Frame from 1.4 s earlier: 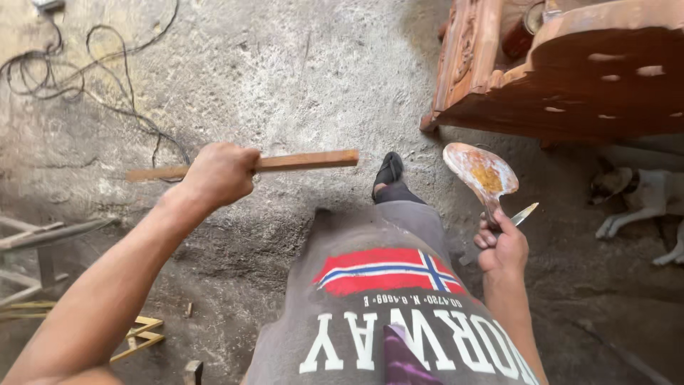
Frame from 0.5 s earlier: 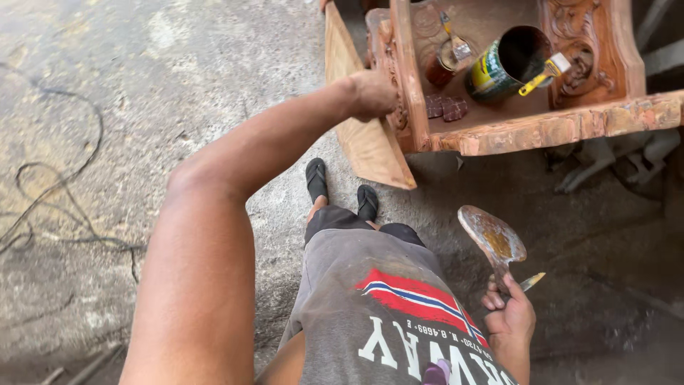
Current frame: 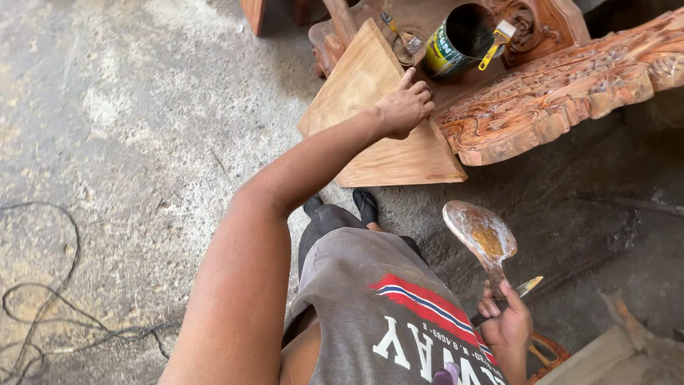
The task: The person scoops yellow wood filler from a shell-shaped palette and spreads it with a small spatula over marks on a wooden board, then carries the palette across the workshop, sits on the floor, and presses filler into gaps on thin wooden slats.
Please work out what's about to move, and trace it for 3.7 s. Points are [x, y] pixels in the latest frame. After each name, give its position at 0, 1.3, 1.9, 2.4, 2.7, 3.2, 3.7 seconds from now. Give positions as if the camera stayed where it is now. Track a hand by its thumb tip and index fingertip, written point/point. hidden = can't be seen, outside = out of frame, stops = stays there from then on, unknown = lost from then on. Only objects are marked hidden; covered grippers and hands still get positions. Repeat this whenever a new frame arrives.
light wooden board: [369, 118] [392, 133] [350, 103] stops
shell-shaped palette with yellow filler: [481, 233] hidden [510, 49] [397, 176] [383, 162] [392, 132] [389, 130]
small black-handled spatula: [519, 292] hidden [470, 148] [345, 260] [315, 215] [328, 159] [322, 163]
small can with a brush on top: [407, 48] [407, 48] [407, 48] [405, 56] [394, 78] [383, 79] [389, 56]
left hand: [411, 119]/[426, 111] [457, 107]/[462, 85] outside [387, 71]/[408, 40] [383, 91]/[407, 56] [366, 95]/[394, 58] [374, 69]/[412, 50]

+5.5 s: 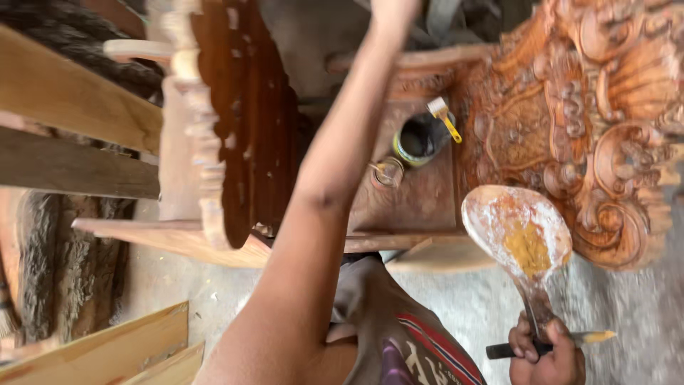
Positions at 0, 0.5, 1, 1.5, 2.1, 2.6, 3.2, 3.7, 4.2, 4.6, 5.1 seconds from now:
shell-shaped palette with yellow filler: [518, 232] [453, 247] [319, 360] outside outside outside outside outside outside outside outside
small black-handled spatula: [554, 343] [516, 319] outside outside outside outside outside outside outside outside outside
left hand: outside [352, 317]/[349, 304] outside outside outside outside outside outside outside outside outside
right hand: [555, 325]/[531, 303] [508, 304]/[494, 302] [390, 381]/[384, 377] outside outside outside outside outside outside outside outside

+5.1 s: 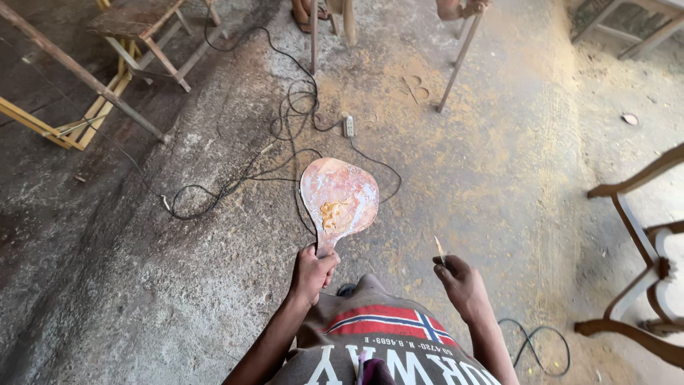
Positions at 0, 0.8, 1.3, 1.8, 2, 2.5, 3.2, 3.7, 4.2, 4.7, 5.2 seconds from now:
shell-shaped palette with yellow filler: [339, 199] [366, 228] [353, 238] [215, 278] [193, 281] [185, 298] [93, 297] outside outside outside outside
small black-handled spatula: [441, 253] [438, 277] [449, 292] [335, 274] [306, 278] [287, 276] [186, 240] [106, 194] outside outside outside
left hand: [337, 257]/[334, 258] [360, 291]/[356, 294] [343, 292]/[339, 302] [228, 328]/[228, 337] [208, 332]/[212, 335] [202, 341]/[207, 343] [127, 329]/[128, 333] [28, 281]/[29, 286] outside outside outside
right hand: [438, 267]/[437, 261] [437, 291]/[438, 289] [446, 305]/[442, 296] [335, 289]/[337, 281] [305, 291]/[308, 283] [293, 295]/[295, 281] [197, 246]/[195, 243] [113, 193]/[112, 191] [3, 173]/[4, 170] outside outside

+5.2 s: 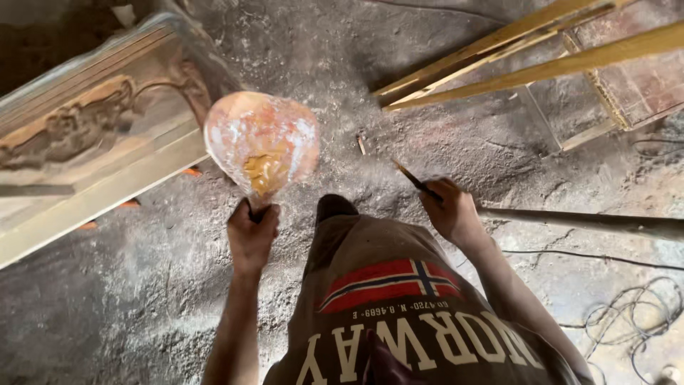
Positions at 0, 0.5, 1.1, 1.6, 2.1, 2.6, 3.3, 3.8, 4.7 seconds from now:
shell-shaped palette with yellow filler: [262, 142] [278, 44] outside outside outside outside [416, 29] [427, 62] [432, 51]
small black-handled spatula: [417, 183] [379, 40] outside outside outside outside [407, 8] [389, 35] [419, 28]
left hand: [276, 206]/[271, 208] [275, 97]/[267, 102] outside outside outside outside [410, 3]/[413, 7] [420, 34]/[423, 36] [420, 17]/[421, 19]
right hand: [422, 192]/[420, 187] [387, 50]/[384, 42] outside outside outside outside [405, 7]/[411, 12] [385, 29]/[388, 35] [406, 24]/[416, 29]

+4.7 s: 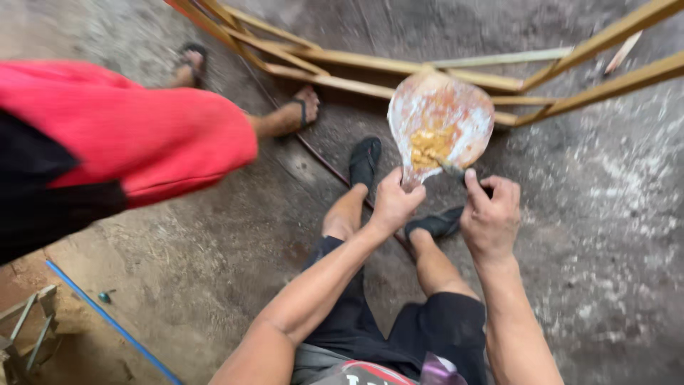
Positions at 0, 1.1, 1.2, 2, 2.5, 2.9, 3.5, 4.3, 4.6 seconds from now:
shell-shaped palette with yellow filler: [439, 121] hidden hidden [406, 153] [447, 124] [395, 210] [493, 38] [513, 46] [513, 45]
small black-handled spatula: [454, 171] hidden hidden [484, 243] [474, 169] [456, 242] [508, 123] [507, 99] [510, 98]

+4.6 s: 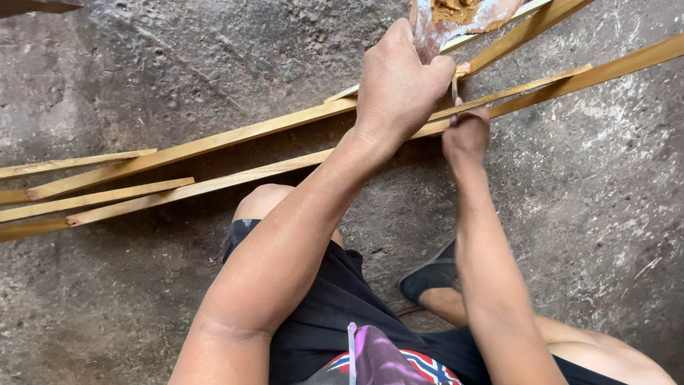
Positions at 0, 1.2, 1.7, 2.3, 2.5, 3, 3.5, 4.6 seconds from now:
shell-shaped palette with yellow filler: [460, 16] outside outside [471, 11] [463, 14] [468, 25] [460, 32] [446, 40]
small black-handled spatula: [455, 91] [513, 26] [545, 79] [470, 94] [468, 85] [459, 88] [459, 88] [450, 94]
left hand: [438, 60]/[422, 55] [462, 51]/[444, 35] [454, 51]/[432, 40] [445, 56]/[424, 41] [440, 56]/[419, 43] [443, 62]/[424, 46] [437, 62]/[424, 36] [434, 67]/[427, 67]
right hand: [458, 100]/[456, 98] [535, 58]/[533, 36] [547, 115]/[546, 100] [478, 94]/[478, 82] [465, 87]/[468, 79] [461, 94]/[460, 100] [454, 83]/[453, 83] [453, 85]/[457, 101]

